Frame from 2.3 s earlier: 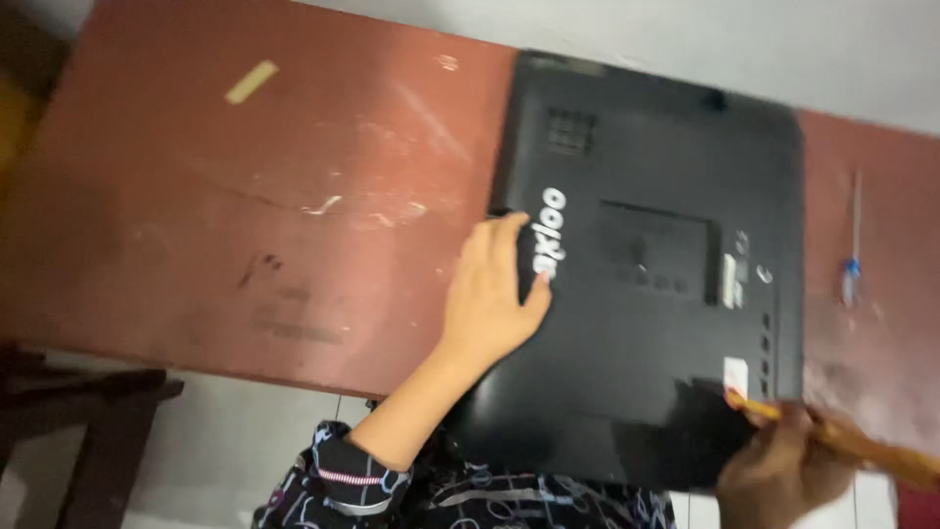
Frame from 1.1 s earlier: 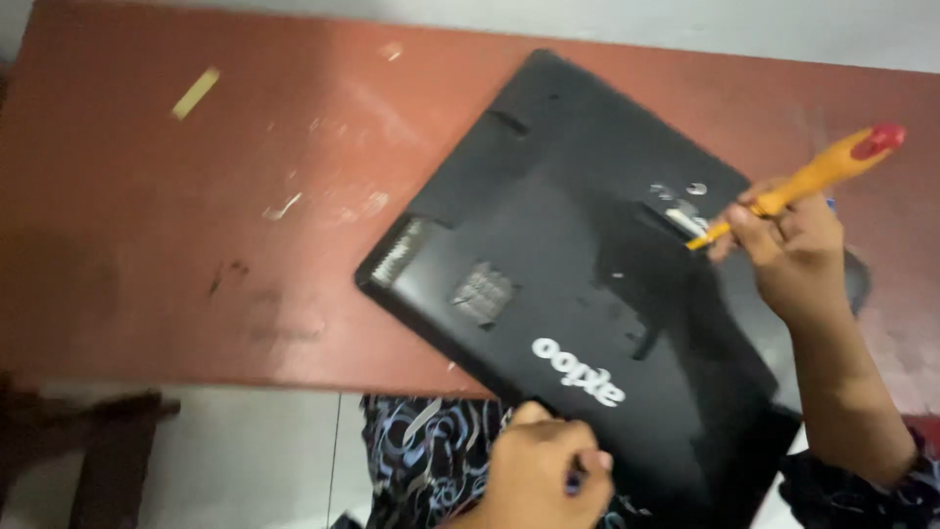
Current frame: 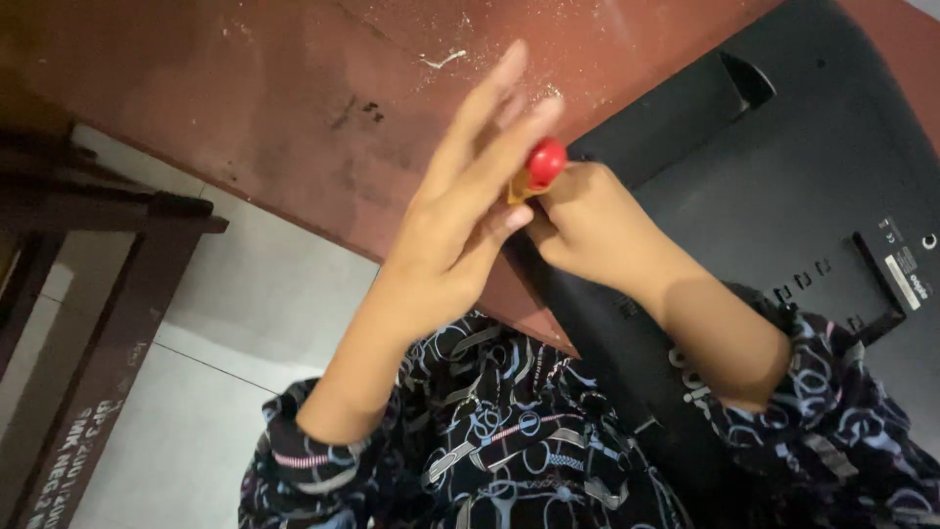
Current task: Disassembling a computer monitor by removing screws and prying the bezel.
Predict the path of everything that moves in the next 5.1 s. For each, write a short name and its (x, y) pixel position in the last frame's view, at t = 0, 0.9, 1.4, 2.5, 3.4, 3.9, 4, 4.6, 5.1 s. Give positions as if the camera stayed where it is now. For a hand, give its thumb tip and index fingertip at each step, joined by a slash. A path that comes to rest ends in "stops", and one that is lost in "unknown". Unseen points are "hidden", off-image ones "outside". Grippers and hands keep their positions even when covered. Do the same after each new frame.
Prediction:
yellow screwdriver with red cap: (535, 173) (513, 184) (531, 197) (504, 182) (506, 176) (489, 196) (502, 170) (505, 189) (525, 176)
left hand: (542, 206)/(562, 109) (526, 221)/(522, 174) (527, 217)/(508, 204) (520, 206)/(498, 192) (515, 199)/(503, 179) (532, 216)/(503, 188) (503, 203)/(503, 178) (503, 206)/(493, 182) (503, 211)/(496, 189)
right hand: (534, 221)/(521, 200) (526, 211)/(515, 153) (511, 213)/(511, 211) (502, 220)/(494, 181) (512, 202)/(510, 197) (505, 207)/(499, 196) (504, 202)/(506, 198) (501, 207)/(507, 152) (504, 200)/(543, 159)

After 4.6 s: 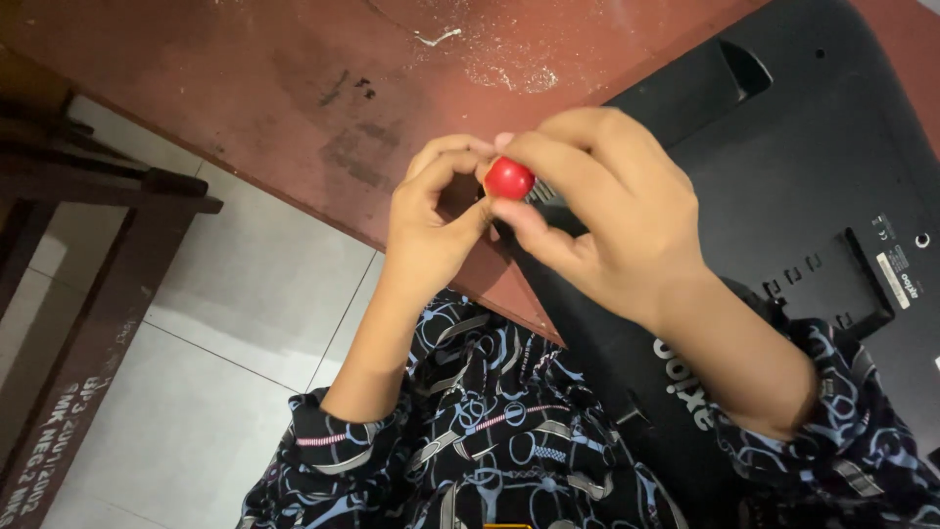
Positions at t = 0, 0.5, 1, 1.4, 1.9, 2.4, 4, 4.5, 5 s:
yellow screwdriver with red cap: (504, 179) (524, 168) (560, 198) (561, 188) (521, 173) (527, 171) (621, 100) (715, 81) (777, 109)
left hand: (502, 198)/(493, 174) (501, 205)/(496, 182) (501, 207)/(502, 194) (492, 206)/(499, 191) (491, 209)/(499, 191) (498, 218)/(506, 193) unknown
right hand: (498, 195)/(507, 139) (501, 187)/(542, 148) (548, 144)/(539, 125) (553, 165)/(600, 68) (515, 207)/(525, 166) (505, 205)/(555, 80) (546, 168)/(545, 153) (636, 130)/(639, 117) (684, 148)/(685, 143)

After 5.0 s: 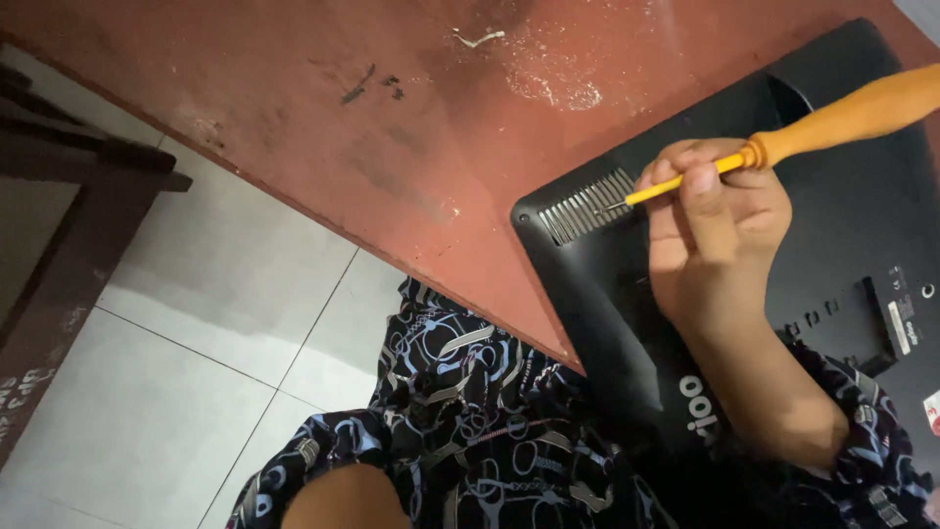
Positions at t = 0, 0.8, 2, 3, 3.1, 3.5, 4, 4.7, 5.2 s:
yellow screwdriver with red cap: (786, 144) (736, 189) (715, 239) (711, 238) (712, 238) (843, 96) (794, 103) (781, 138) (811, 118)
small black screw: hidden hidden (377, 147) (397, 149) (396, 149) hidden hidden hidden hidden
left hand: outside (528, 220)/(522, 205) (375, 160)/(376, 131) (366, 166)/(395, 143) (366, 162)/(396, 139) (337, 128)/(332, 76) (813, 30)/outside (790, 193)/(835, 123) (791, 149)/(857, 70)
right hand: (693, 175)/(693, 169) (660, 216)/(660, 205) (642, 264)/(650, 247) (635, 263)/(643, 241) (636, 261)/(643, 241) (799, 103)/(792, 89) (716, 143)/(732, 148) (732, 190)/(726, 141) (729, 164)/(742, 132)

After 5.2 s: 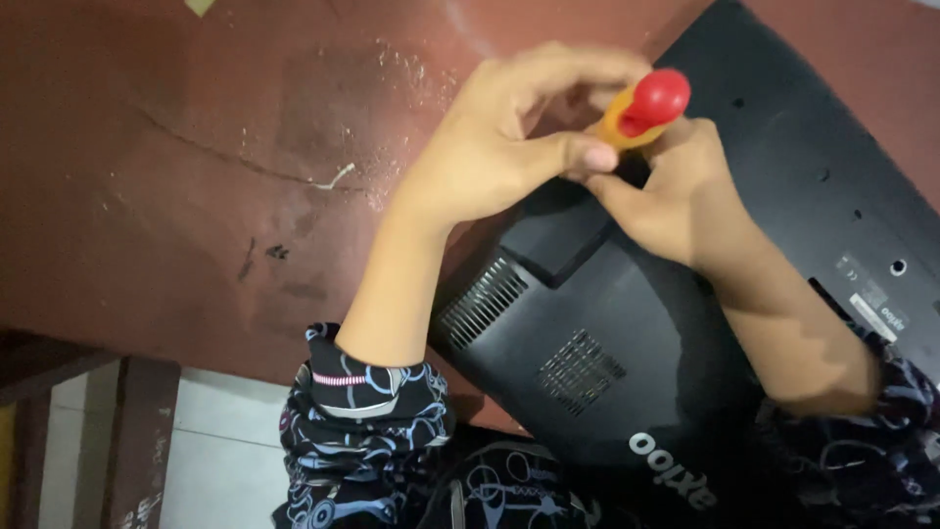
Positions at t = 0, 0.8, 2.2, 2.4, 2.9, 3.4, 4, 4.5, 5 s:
yellow screwdriver with red cap: (634, 118) (598, 117) (603, 118) (617, 154) (609, 152) (612, 145) (630, 141) (606, 134) (610, 130)
left hand: (612, 166)/(639, 74) (588, 179)/(631, 116) (587, 175)/(612, 144) (609, 221)/(622, 149) (613, 224)/(627, 155) (603, 207)/(622, 157) (590, 185)/(607, 155) (596, 201)/(607, 148) (585, 192)/(600, 162)
right hand: (589, 172)/(589, 138) (581, 186)/(572, 119) (571, 191)/(558, 151) (562, 195)/(565, 170) (566, 201)/(571, 166) (570, 190)/(567, 158) (572, 183)/(571, 153) (578, 193)/(554, 160) (574, 180)/(565, 157)

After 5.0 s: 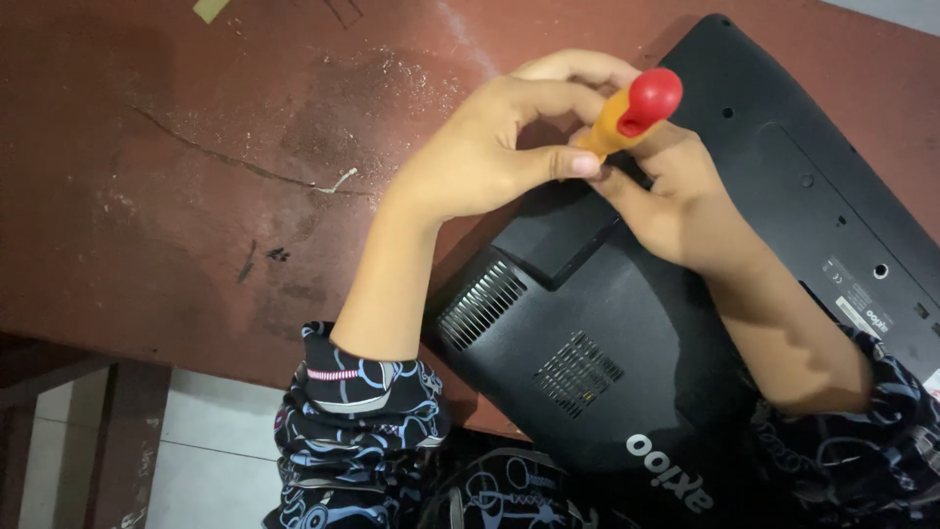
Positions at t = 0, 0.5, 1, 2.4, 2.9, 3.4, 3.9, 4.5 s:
yellow screwdriver with red cap: (623, 119) (618, 113) (617, 115) (668, 64) (705, 51) (711, 41) (769, 16) (758, 11)
left hand: (598, 180)/(613, 149) (591, 175)/(611, 140) (600, 176)/(611, 142) (590, 157)/(594, 85) (565, 180)/(562, 164) (550, 160)/(555, 152) (607, 133)/(607, 115) (613, 121)/(619, 100)
right hand: (585, 171)/(576, 148) (586, 171)/(573, 143) (588, 173)/(571, 147) (610, 138)/(605, 119) (644, 105)/(648, 84) (648, 97)/(650, 72) (724, 66)/(710, 45) (712, 63)/(696, 44)

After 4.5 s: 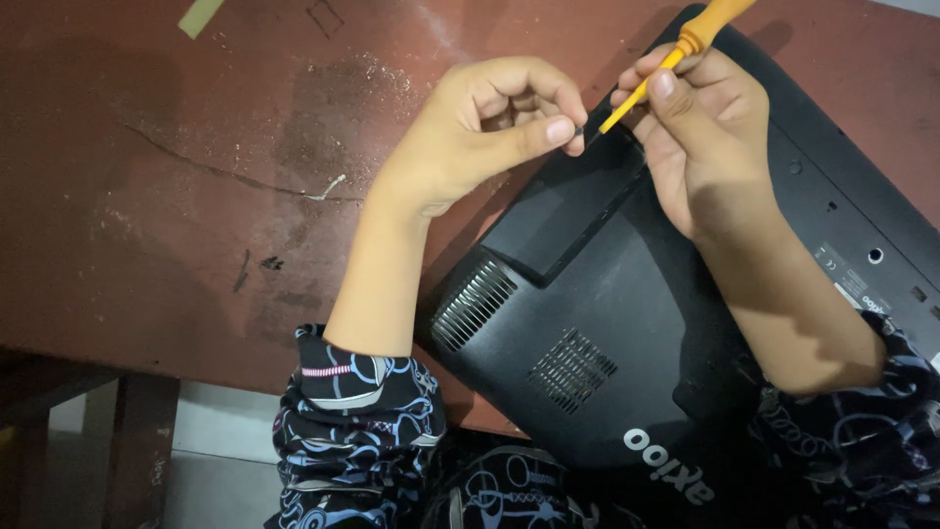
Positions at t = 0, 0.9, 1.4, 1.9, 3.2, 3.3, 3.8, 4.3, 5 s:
black Axioo monitor: (715, 304) (715, 304) (715, 304) (715, 304) (715, 304) (715, 304) (715, 304) (701, 292) (638, 289)
yellow screwdriver with red cap: (695, 37) (669, 34) (677, 71) (653, 100) (656, 99) (655, 100) (663, 94) (762, 145) (666, 198)
small black screw: (586, 144) (358, 218) (272, 246) (264, 253) (272, 247) (272, 249) (272, 243) hidden hidden
left hand: (571, 137)/(576, 119) (349, 263)/(318, 249) (273, 260)/(246, 237) (267, 268)/(242, 234) (276, 263)/(252, 229) (277, 262)/(254, 231) (266, 270)/(252, 230) (433, 281)/(434, 250) (472, 310)/(477, 284)
right hand: (660, 84)/(645, 69) (610, 108)/(608, 85) (650, 110)/(644, 93) (644, 111)/(643, 95) (651, 108)/(651, 79) (651, 109)/(650, 79) (659, 106)/(662, 78) (681, 124)/(694, 119) (685, 185)/(682, 153)

